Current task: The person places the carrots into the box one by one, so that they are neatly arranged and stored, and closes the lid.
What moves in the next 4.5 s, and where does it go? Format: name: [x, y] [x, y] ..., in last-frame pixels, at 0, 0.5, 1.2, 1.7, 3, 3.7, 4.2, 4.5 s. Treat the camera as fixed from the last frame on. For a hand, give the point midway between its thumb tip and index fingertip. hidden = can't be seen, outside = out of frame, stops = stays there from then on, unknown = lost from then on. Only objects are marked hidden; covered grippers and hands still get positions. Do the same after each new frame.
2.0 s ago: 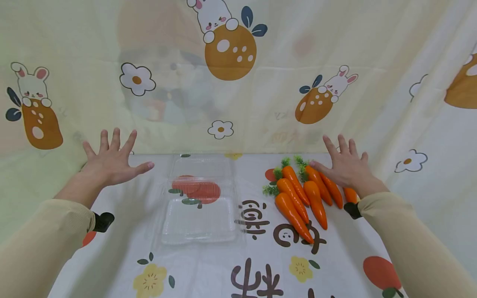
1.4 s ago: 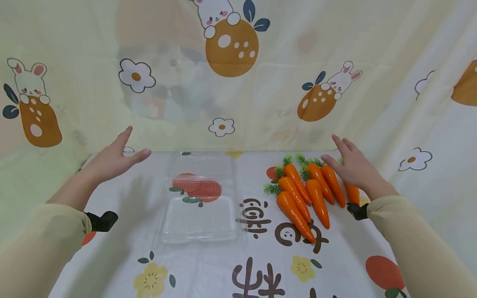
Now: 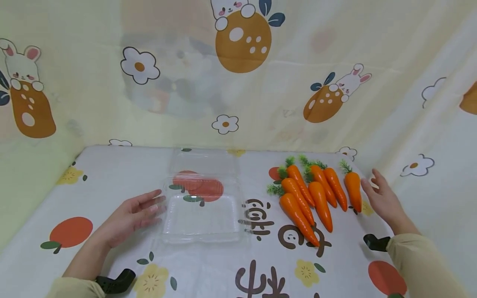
orange toy carrot: [354, 191] [354, 191] [353, 191] [354, 191] [322, 167] [266, 179] [236, 194] [223, 203]
right hand: [370, 172] [364, 178] [357, 188] [361, 189] [329, 168] [279, 180] [251, 193] [237, 200]

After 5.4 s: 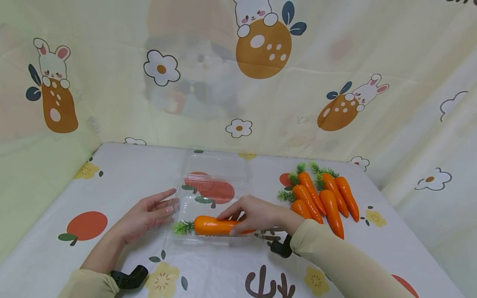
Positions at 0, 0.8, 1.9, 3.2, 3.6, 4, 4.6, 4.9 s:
right hand: [231, 224] [231, 228] [248, 211] [363, 184] [369, 185] [363, 187] [357, 193] [354, 194]

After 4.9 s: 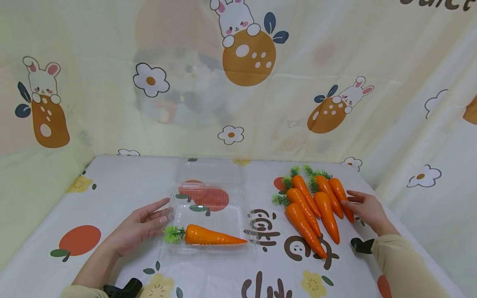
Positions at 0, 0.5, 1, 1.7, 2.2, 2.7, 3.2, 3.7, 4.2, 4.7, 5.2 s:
orange toy carrot: [341, 198] [341, 198] [344, 196] [351, 189] [337, 179] [313, 172] [281, 171] [254, 179] [229, 196] [218, 209] [212, 216]
right hand: [348, 195] [347, 196] [351, 195] [357, 188] [343, 179] [320, 173] [294, 174] [269, 181] [245, 195] [234, 208] [228, 215]

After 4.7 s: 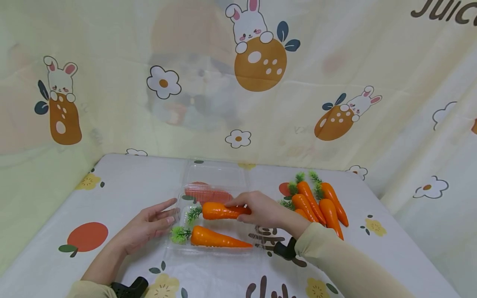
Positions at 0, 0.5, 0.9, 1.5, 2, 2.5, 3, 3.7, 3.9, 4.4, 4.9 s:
orange toy carrot: [224, 212] [218, 219] [218, 222] stops
right hand: [240, 211] [234, 218] [231, 220] [233, 223] [239, 215] [256, 200] [284, 193] [334, 196] [344, 196] [358, 191] [351, 192]

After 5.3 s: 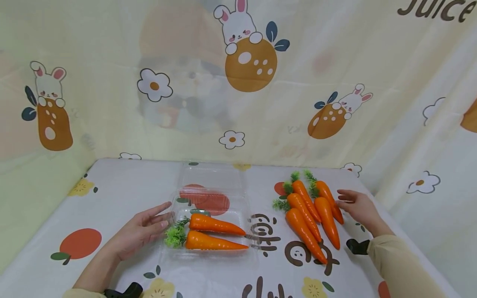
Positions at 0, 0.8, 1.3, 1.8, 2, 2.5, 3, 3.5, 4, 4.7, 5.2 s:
orange toy carrot: [329, 199] [328, 199] [334, 198] [342, 193] [342, 190] [329, 180] [298, 177] [266, 187] [245, 196] [227, 204] [221, 207]
right hand: [340, 195] [336, 198] [341, 197] [349, 192] [349, 189] [336, 180] [309, 178] [281, 186] [262, 194] [243, 201] [236, 203]

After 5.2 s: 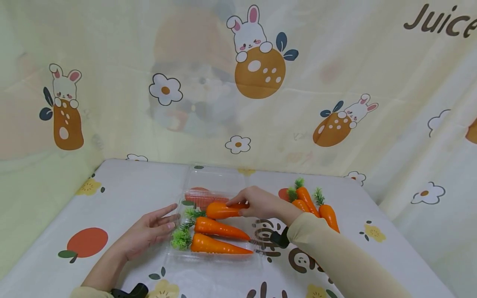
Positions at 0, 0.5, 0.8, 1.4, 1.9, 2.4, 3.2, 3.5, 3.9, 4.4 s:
orange toy carrot: [227, 211] [224, 212] [223, 213] [221, 216] stops
right hand: [241, 208] [238, 210] [236, 210] [235, 214] [236, 216] [239, 213] [261, 199] [286, 194] [306, 196] [333, 203]

